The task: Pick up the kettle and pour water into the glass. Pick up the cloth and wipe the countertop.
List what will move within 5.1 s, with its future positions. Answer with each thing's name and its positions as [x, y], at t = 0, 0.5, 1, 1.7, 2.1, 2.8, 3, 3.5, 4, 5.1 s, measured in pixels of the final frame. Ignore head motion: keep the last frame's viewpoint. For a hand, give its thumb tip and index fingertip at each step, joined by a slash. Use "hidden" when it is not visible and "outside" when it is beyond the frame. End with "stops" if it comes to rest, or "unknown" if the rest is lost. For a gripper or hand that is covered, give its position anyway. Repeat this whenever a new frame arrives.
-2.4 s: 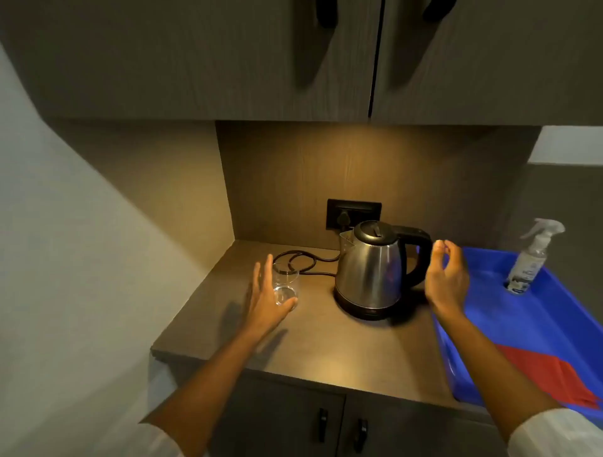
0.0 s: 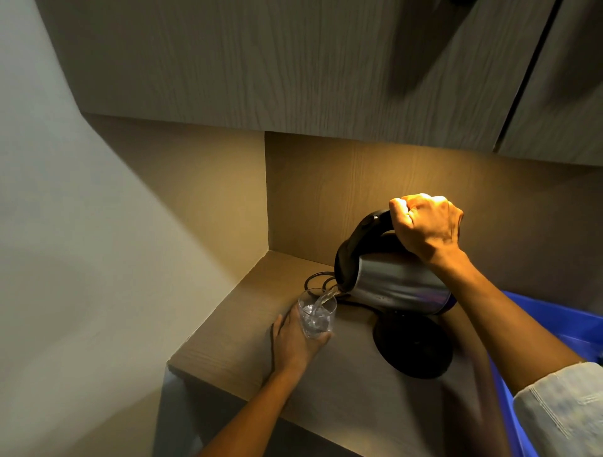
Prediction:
steel electric kettle: [396, 273] [398, 276] [401, 297] [426, 314] stops
clear drinking glass: [317, 314] [317, 313] [316, 314] [315, 314] [320, 317] [320, 317] [320, 317] [320, 317] [315, 309] [281, 292]
red cloth: outside outside outside outside outside outside outside [366, 382] [347, 360] [319, 343]
left hand: [333, 330]/[301, 298] [332, 329]/[294, 298] [333, 331]/[294, 300] [333, 332]/[297, 301] [378, 345]/[353, 304] outside [595, 443]/[577, 402] [339, 362]/[319, 334] [337, 324]/[303, 296] [298, 308]/[273, 274]
right hand: [399, 199]/[416, 223] [415, 207]/[431, 233] [466, 250]/[454, 268] [521, 305]/[488, 309] [550, 343]/[547, 333] outside outside [371, 381]/[380, 362] [337, 367]/[356, 335] [310, 351]/[317, 325]

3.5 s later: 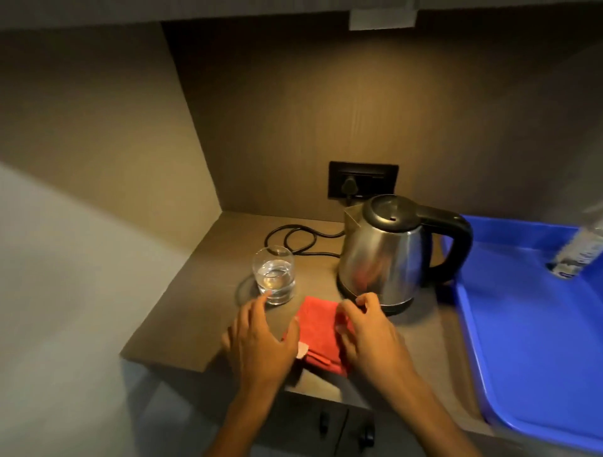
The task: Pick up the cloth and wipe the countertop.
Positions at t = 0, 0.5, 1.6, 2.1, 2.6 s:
clear drinking glass: [275, 276] [269, 268] [225, 258] [248, 252] [260, 261]
red cloth: [324, 335] [301, 310] [270, 298] [267, 303] [284, 321]
left hand: [296, 319]/[273, 294] [294, 280]/[255, 256] [246, 272]/[214, 240] [270, 270]/[240, 239] [281, 278]/[248, 247]
right hand: [329, 332]/[338, 312] [297, 324]/[314, 288] [268, 313]/[274, 284] [267, 322]/[269, 294] [290, 323]/[304, 304]

